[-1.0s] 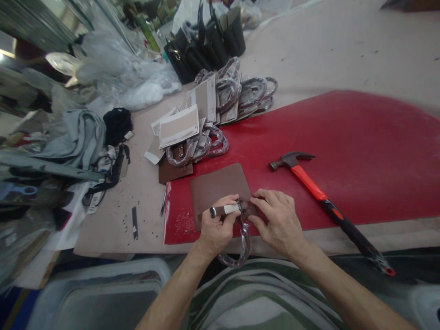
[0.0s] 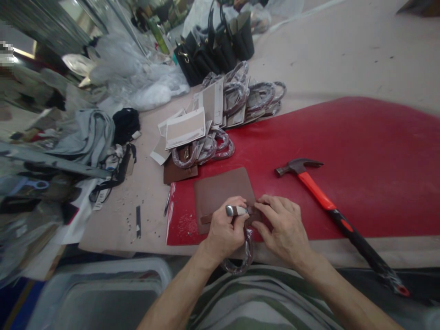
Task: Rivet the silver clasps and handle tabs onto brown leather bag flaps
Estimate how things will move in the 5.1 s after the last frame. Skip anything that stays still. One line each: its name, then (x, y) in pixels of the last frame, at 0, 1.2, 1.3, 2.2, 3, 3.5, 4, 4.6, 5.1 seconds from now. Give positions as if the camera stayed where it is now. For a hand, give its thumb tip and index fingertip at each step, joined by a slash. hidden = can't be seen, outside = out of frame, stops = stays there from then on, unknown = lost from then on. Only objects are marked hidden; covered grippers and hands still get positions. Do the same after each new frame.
claw hammer with orange and black handle: (333, 210) hidden outside (330, 202) stops
silver pronged punch: (236, 212) (249, 200) (249, 200) (212, 191) (165, 200) (162, 206) stops
left hand: (243, 212)/(248, 209) (247, 214)/(250, 213) (246, 214)/(250, 213) (220, 200)/(224, 195) (166, 209)/(168, 208) (200, 224)/(206, 223) (194, 227)/(207, 224) (204, 220)/(212, 216) (186, 213)/(193, 210)
right hand: (258, 219)/(253, 208) (348, 246)/(368, 259) unknown

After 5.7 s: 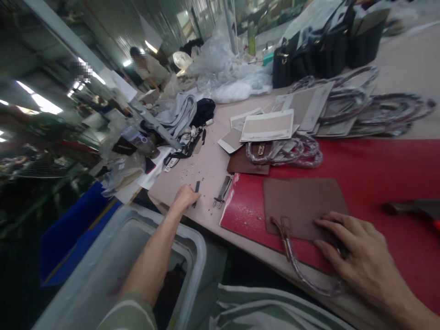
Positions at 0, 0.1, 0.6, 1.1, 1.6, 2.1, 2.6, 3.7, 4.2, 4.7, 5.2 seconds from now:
claw hammer with orange and black handle: (425, 210) (425, 210) (425, 210) (425, 210) (425, 210) (425, 210) (425, 210) hidden hidden outside outside
black flat punch: (197, 191) (199, 191) (237, 189) (290, 216) (293, 222) (295, 222) (299, 224) (306, 220) (309, 223) (309, 223) (303, 229)
left hand: (201, 196)/(197, 198) (203, 195)/(199, 198) (242, 192)/(237, 188) (294, 221)/(295, 216) (296, 226)/(298, 220) (298, 226)/(303, 222) (302, 226)/(311, 223) (304, 227)/(312, 224) (305, 227)/(313, 225) (306, 228)/(312, 226) (305, 231)/(312, 228)

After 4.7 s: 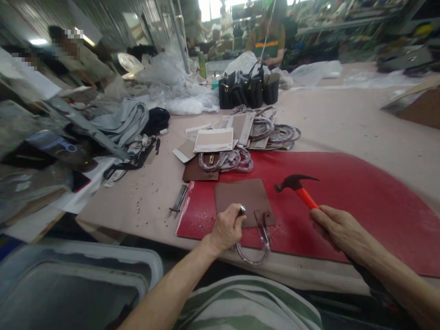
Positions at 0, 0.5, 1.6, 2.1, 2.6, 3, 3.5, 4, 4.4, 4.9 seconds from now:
claw hammer with orange and black handle: (324, 220) (317, 226) stops
black flat punch: (242, 211) (238, 217) (228, 214) (231, 211) (235, 209) (235, 210) (234, 209) (234, 209) (235, 209) (238, 211)
left hand: (241, 215)/(244, 213) (240, 218)/(244, 214) (230, 214)/(234, 211) (236, 212)/(239, 211) (238, 211)/(242, 209) stops
right hand: (313, 208)/(319, 226) (258, 222)/(258, 212) (252, 221)/(253, 212) stops

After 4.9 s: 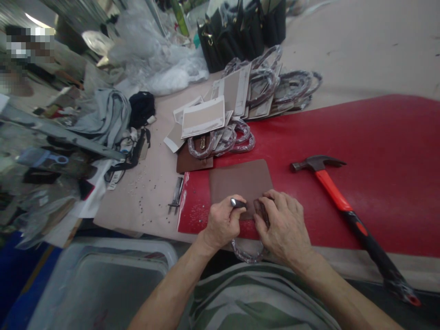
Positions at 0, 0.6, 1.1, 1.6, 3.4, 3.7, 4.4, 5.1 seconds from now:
claw hammer with orange and black handle: (348, 211) (348, 211) (348, 211) (348, 211) hidden (336, 255) (347, 215) (348, 220)
black flat punch: (238, 204) (206, 200) (213, 206) (227, 205) (238, 203) (239, 205) (238, 206) (147, 192)
left hand: (240, 206)/(245, 204) (214, 201)/(215, 198) (222, 208)/(225, 204) (234, 206)/(238, 203) (241, 207)/(246, 202) (242, 208)/(247, 203) (241, 207)/(245, 203) (156, 192)/(158, 193)

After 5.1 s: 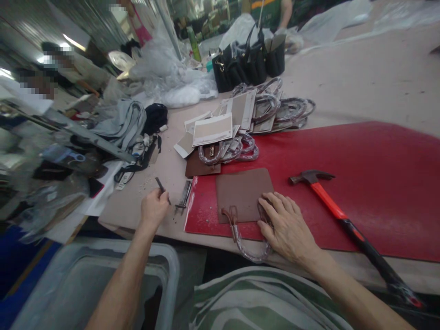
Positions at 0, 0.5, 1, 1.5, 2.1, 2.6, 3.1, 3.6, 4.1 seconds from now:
claw hammer with orange and black handle: (343, 218) (343, 218) (343, 218) (343, 218) (343, 218) (343, 218) (343, 218) (343, 218) (339, 231)
thin round metal punch: (188, 193) (188, 193) (188, 193) (182, 190) (193, 187) (237, 197) (240, 198) (244, 200) (246, 201)
left hand: (167, 192)/(168, 193) (185, 194)/(182, 193) (183, 197)/(182, 196) (181, 195)/(182, 195) (199, 188)/(193, 185) (245, 198)/(236, 191) (244, 201)/(241, 198) (244, 204)/(248, 204) (245, 206)/(250, 208)
right hand: (262, 218)/(259, 201) (261, 217)/(259, 200) (261, 216)/(260, 200) (260, 216)/(259, 200) (261, 217)/(260, 201) (262, 218)/(260, 201) (262, 218)/(260, 201) (266, 216)/(263, 201) (325, 217)/(335, 222)

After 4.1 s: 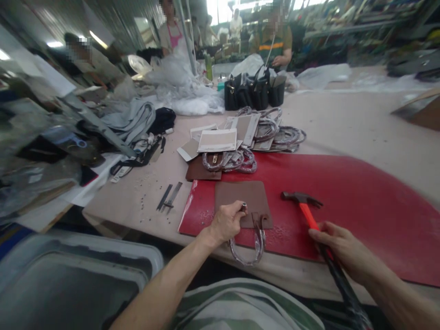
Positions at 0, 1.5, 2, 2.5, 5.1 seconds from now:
claw hammer with orange and black handle: (321, 241) (300, 205) stops
thin round metal punch: (244, 207) (243, 210) (210, 200) (180, 192) (176, 197)
left hand: (241, 213)/(246, 215) (249, 216)/(248, 214) unknown

